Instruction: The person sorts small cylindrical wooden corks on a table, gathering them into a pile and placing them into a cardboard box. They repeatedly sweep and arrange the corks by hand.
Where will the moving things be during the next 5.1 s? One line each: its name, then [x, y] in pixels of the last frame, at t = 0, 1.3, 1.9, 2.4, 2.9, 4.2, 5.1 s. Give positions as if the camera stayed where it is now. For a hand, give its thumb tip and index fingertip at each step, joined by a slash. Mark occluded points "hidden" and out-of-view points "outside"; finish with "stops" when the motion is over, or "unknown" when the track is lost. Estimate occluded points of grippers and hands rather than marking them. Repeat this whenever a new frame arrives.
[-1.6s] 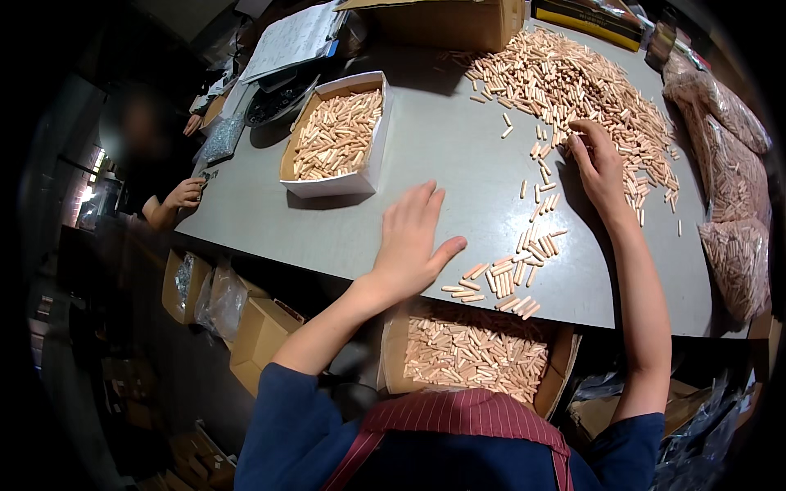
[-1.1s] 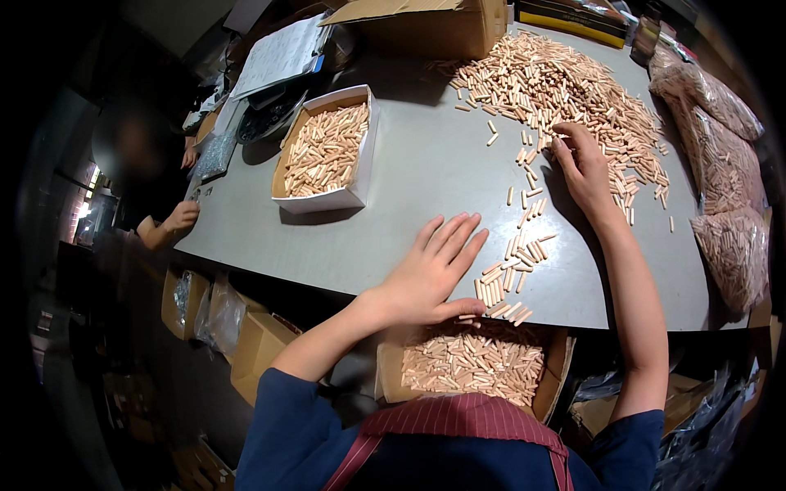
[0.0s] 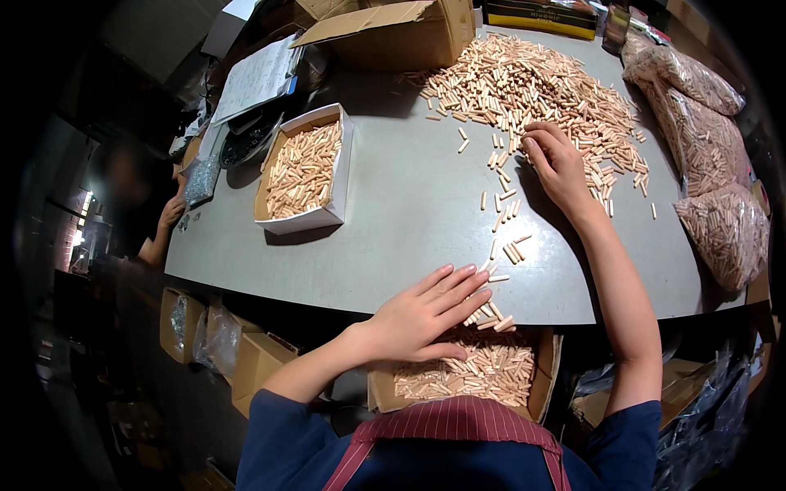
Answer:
bunch of small wooden corks: [486, 317] [477, 306] [464, 307] [474, 303] [476, 303] hidden hidden
left hand: [466, 356]/[488, 289] [478, 288]/[501, 240] [460, 258]/[475, 227] [465, 305]/[481, 288] [469, 306]/[475, 290] [490, 255]/[481, 184] [500, 146]/[499, 139]
right hand: [528, 141]/[527, 138] [526, 142]/[525, 136] [529, 139]/[527, 134] [529, 145]/[526, 136] [532, 146]/[527, 135] [547, 134]/[546, 114] [548, 137]/[547, 125]

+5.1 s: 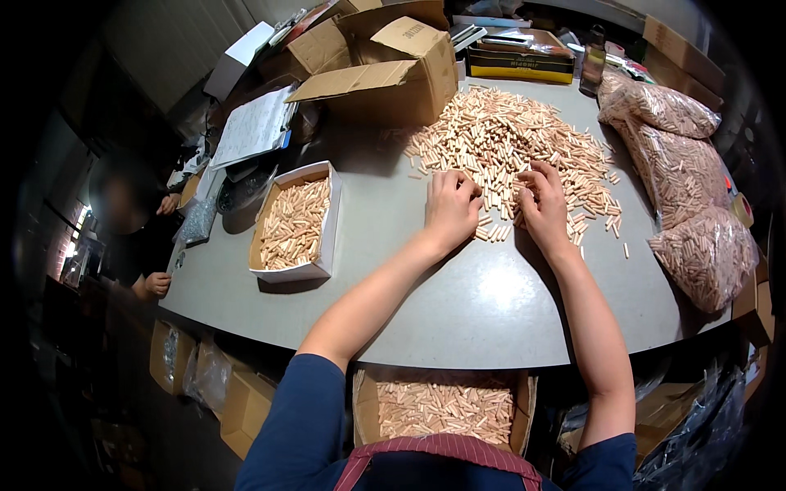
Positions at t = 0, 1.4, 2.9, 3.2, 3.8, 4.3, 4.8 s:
bunch of small wooden corks: hidden [501, 209] [434, 261] [443, 263] [441, 266] [370, 263] [370, 263]
left hand: [477, 201]/[477, 194] [334, 241]/[340, 232] [442, 291]/[415, 240] [442, 291]/[418, 240] [436, 288]/[431, 247] [426, 282]/[431, 270] [428, 282]/[426, 275]
right hand: [523, 190]/[522, 178] [512, 196]/[514, 181] [433, 309]/[432, 245] [472, 258]/[469, 213] [529, 242]/[522, 236] [454, 267]/[456, 264] [444, 279]/[448, 275]

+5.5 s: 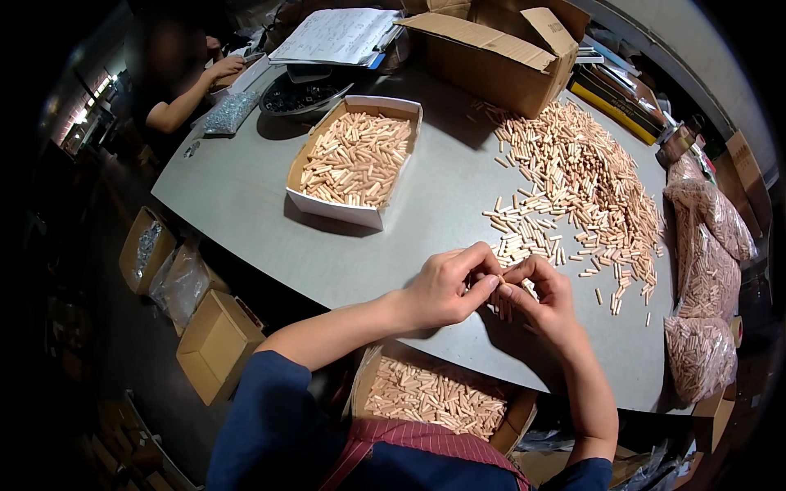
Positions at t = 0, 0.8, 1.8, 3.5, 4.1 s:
left hand: [493, 282]/[489, 272] [488, 290]/[479, 280] [496, 279]/[501, 274] [447, 208]/[457, 210] [493, 264]/[496, 257]
right hand: [503, 287]/[509, 285] [493, 298]/[499, 295] [508, 287]/[505, 276] [544, 252]/[540, 242] [532, 266]/[537, 253]

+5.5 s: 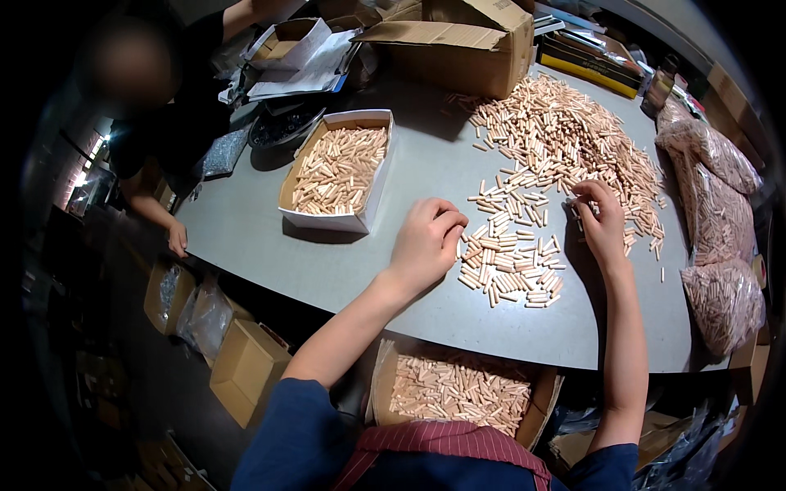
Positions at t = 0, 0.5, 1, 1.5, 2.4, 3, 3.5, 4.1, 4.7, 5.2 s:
bunch of small wooden corks: [510, 260] [510, 260] [510, 260] [510, 260] [510, 260] [512, 274] [526, 277] [522, 298] stops
small wooden cork: hidden hidden [460, 209] [462, 211] [477, 242] hidden hidden hidden hidden hidden
left hand: [461, 231]/[464, 226] [464, 226]/[462, 224] [442, 210]/[451, 205] [448, 214]/[455, 207] [462, 235]/[474, 231] [459, 298]/[472, 253] [500, 337]/[498, 266] [484, 365]/[521, 320] [434, 300]/[445, 282] [494, 283]/[496, 274]

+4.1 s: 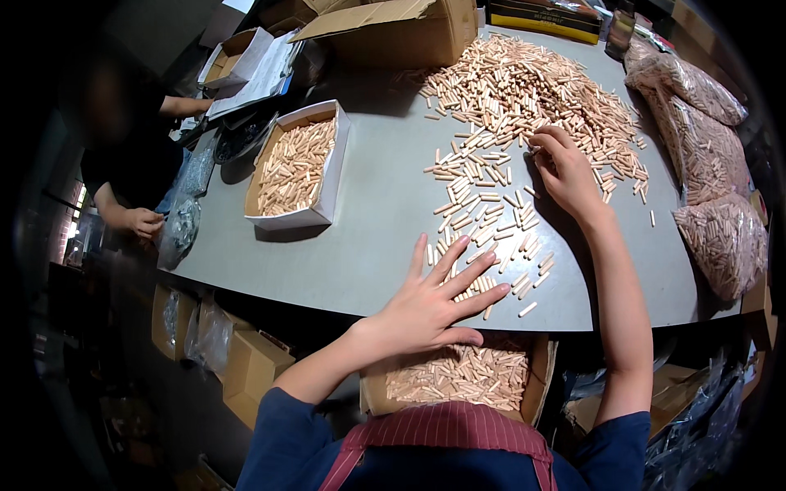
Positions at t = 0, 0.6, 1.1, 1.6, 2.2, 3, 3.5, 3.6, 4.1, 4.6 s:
bunch of small wooden corks: [489, 264] [469, 268] [469, 268] [469, 268] [469, 268] [469, 268] [471, 272] [473, 272] [486, 265] [489, 265]
left hand: [471, 339]/[501, 287] [404, 280]/[412, 260] [463, 252]/[463, 243] [314, 185]/[308, 181] [456, 246]/[450, 229] [395, 234]/[411, 209] [418, 285]/[441, 271] [415, 292]/[438, 277] [410, 319]/[435, 306] [464, 334]/[496, 310]

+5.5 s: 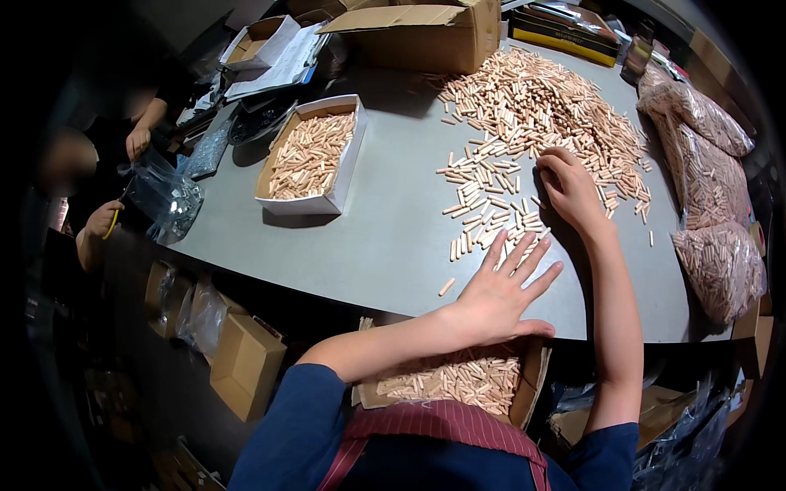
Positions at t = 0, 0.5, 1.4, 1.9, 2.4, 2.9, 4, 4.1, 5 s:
bunch of small wooden corks: [501, 236] [491, 236] [493, 231] [496, 207] [497, 201] [498, 234] [499, 254] [497, 257] [484, 264]
left hand: [549, 337]/[556, 260] [466, 302]/[476, 255] [485, 318]/[509, 282] [443, 349]/[470, 325] [486, 214]/[484, 158] [483, 272]/[506, 223] [410, 257]/[402, 211] [411, 258]/[402, 210] [482, 233]/[492, 188]
right hand: [545, 173]/[542, 163] [549, 174]/[543, 163] [549, 173]/[543, 163] [569, 162]/[564, 149] [554, 154]/[563, 130] [539, 168]/[544, 148] [493, 206]/[498, 163] [486, 212]/[491, 169] [529, 157]/[535, 138]

